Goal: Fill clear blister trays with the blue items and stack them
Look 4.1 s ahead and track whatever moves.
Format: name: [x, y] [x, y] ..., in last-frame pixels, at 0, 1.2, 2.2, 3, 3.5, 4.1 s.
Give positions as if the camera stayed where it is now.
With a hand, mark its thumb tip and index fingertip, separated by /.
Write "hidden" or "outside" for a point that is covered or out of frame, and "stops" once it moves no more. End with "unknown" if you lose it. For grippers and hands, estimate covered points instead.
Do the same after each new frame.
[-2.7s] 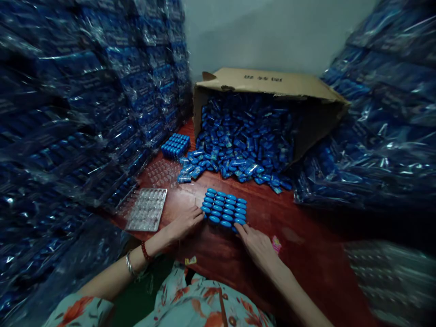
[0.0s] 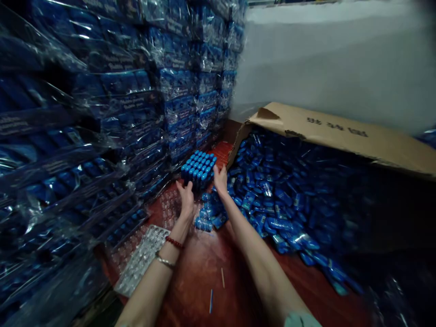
blister tray full of blue items: [199, 166] [201, 168] [204, 165] [209, 169] stops
small blue packet: hidden hidden hidden hidden [253, 321] [244, 309]
small blue packet: hidden hidden hidden hidden [265, 291] [299, 310]
left hand: [186, 182]/[173, 177] [210, 186]/[177, 169] [206, 182]/[185, 162] [242, 233]/[240, 218] [240, 276]/[243, 269] [242, 317]/[243, 293]
right hand: [212, 168]/[218, 164] [250, 251]/[246, 245] [247, 230]/[243, 216] [285, 259]/[289, 242] [297, 316]/[282, 296] [298, 315]/[291, 308]

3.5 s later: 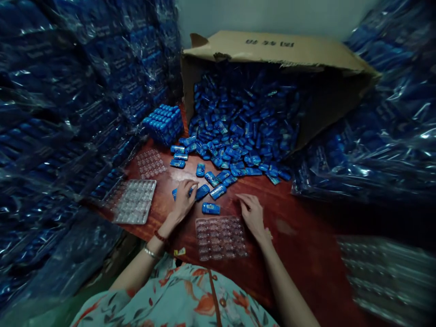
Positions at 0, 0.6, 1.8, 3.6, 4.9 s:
small blue packet: [218, 192] [241, 195] [230, 211] [226, 214] [230, 216]
left hand: [200, 188]/[204, 185] [204, 210]/[206, 199] [201, 213]/[202, 207] unknown
right hand: [240, 199]/[232, 193] [241, 199]/[240, 199] [237, 215]/[230, 209] [229, 218]/[222, 208] [232, 208]/[232, 203]

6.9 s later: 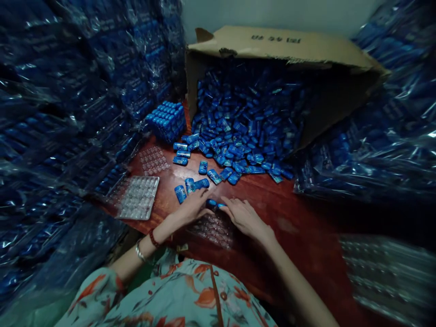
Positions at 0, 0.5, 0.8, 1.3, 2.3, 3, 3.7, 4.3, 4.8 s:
small blue packet: [221, 206] [214, 199] stops
small blue packet: [201, 184] [186, 183] [199, 205] [207, 207] [204, 201] stops
small blue packet: [214, 176] [211, 177] [229, 218] [220, 212] [215, 204] stops
small blue packet: [181, 193] [181, 193] [181, 193] [181, 193] [174, 197] [203, 211] [203, 207] stops
small blue packet: [203, 168] [203, 168] [203, 168] [203, 168] [202, 168] [222, 218] [214, 209] stops
small blue packet: [181, 161] [181, 161] [181, 161] [181, 161] [181, 161] [181, 161] [181, 161] [169, 175] [194, 215]
small blue packet: hidden hidden [217, 174] [217, 174] [217, 174] [217, 174] [217, 174] [227, 175] [214, 219]
left hand: [208, 204]/[212, 190] [189, 186]/[187, 180] [196, 209]/[202, 200] [200, 210]/[209, 205] [181, 197]/[173, 185] [197, 216]/[205, 212] [186, 179]/[189, 174] [173, 179]/[175, 174] [187, 219]/[193, 210]
right hand: [222, 203]/[220, 196] [213, 182]/[210, 174] [235, 225]/[229, 215] [229, 219]/[220, 211] [212, 176]/[203, 168] [230, 223]/[225, 216] [221, 206]/[217, 195] [225, 184]/[227, 177] [222, 225]/[214, 217]

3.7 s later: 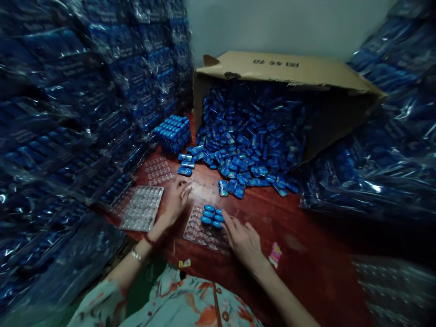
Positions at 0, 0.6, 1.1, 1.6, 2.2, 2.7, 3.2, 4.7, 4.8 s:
small blue packet: [185, 171] [174, 186] [199, 230] [208, 228] [207, 224] stops
small blue packet: [223, 188] [232, 189] [219, 234] [218, 231] [219, 227] stops
small blue packet: hidden hidden [232, 187] [232, 187] [233, 186] [205, 193] [204, 235] [205, 229] [205, 229]
small blue packet: hidden hidden [243, 192] [243, 192] [242, 192] [245, 246] [219, 238] [217, 233] [217, 233]
small blue packet: hidden hidden hidden hidden hidden hidden hidden [197, 195] [182, 212]
small blue packet: hidden hidden hidden hidden hidden hidden hidden [258, 238] [250, 249]
left hand: [190, 191]/[194, 186] [178, 190]/[180, 185] [191, 233]/[197, 224] [204, 238]/[212, 233] [235, 189]/[233, 184] [205, 192]/[205, 187] [199, 239]/[207, 234] [201, 194]/[200, 195] [179, 207]/[180, 207]
right hand: [226, 221]/[221, 209] [230, 197]/[231, 190] [227, 241]/[219, 232] [222, 236]/[214, 230] [243, 196]/[246, 188] [252, 249]/[248, 240] [227, 245]/[217, 240] [253, 243]/[255, 234] [248, 250]/[249, 247]

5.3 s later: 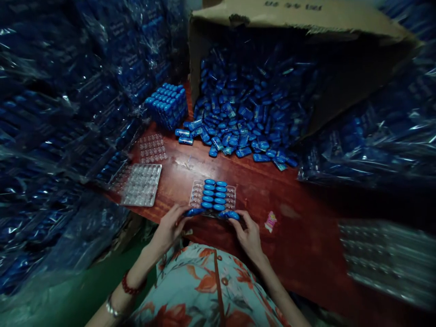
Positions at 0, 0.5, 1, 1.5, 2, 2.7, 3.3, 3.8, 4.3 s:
small blue packet: [195, 212] [204, 206] [205, 204] [208, 200] stops
small blue packet: [229, 215] [218, 212] [216, 208] [221, 202] stops
small blue packet: [185, 141] [185, 141] [185, 141] [188, 140] [189, 148] [200, 174] hidden hidden [203, 180]
small blue packet: hidden hidden [213, 151] [212, 150] [224, 162] [240, 187] hidden hidden [237, 185]
left hand: [186, 217]/[192, 208] [197, 220]/[209, 211] [201, 216]/[212, 206] [186, 143]/[185, 135] [187, 150]/[189, 147] [196, 179]/[199, 175] [197, 179]/[205, 182] [199, 181]/[203, 182] [222, 152]/[218, 146]
right hand: [231, 216]/[232, 213] [226, 220]/[219, 213] [220, 215]/[217, 208] [222, 159]/[210, 155] [228, 170]/[220, 168] [249, 198]/[241, 183] [244, 195]/[228, 184] [237, 191]/[229, 188] [228, 149]/[235, 142]

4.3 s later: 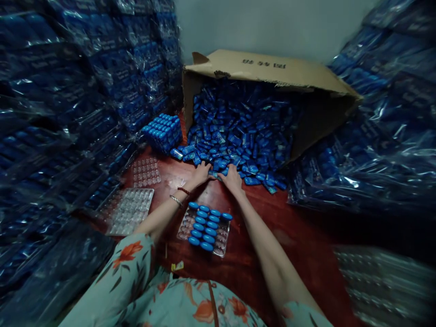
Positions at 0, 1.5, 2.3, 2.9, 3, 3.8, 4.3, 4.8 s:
small blue packet: [223, 174] [226, 218] stops
small blue packet: hidden hidden [169, 208] [189, 220] [190, 220] [192, 219] [191, 215] [191, 215]
small blue packet: hidden [224, 177] [249, 234] [227, 228] [226, 226] stops
small blue packet: hidden hidden [181, 166] [181, 166] [181, 166] [181, 166] [181, 166] [173, 175]
small blue packet: hidden hidden hidden hidden hidden hidden [239, 174] [248, 197]
left hand: [214, 176]/[211, 169] [186, 203]/[194, 199] [171, 206]/[170, 201] [184, 222]/[191, 216] [184, 222]/[192, 217] [187, 224]/[195, 218] [181, 187]/[183, 184] [175, 176]/[170, 175]
right hand: [220, 173]/[227, 166] [236, 205]/[231, 198] [251, 233]/[250, 226] [233, 231]/[221, 227] [233, 230]/[221, 227] [234, 226]/[225, 220] [235, 177]/[238, 173] [250, 195]/[250, 191]

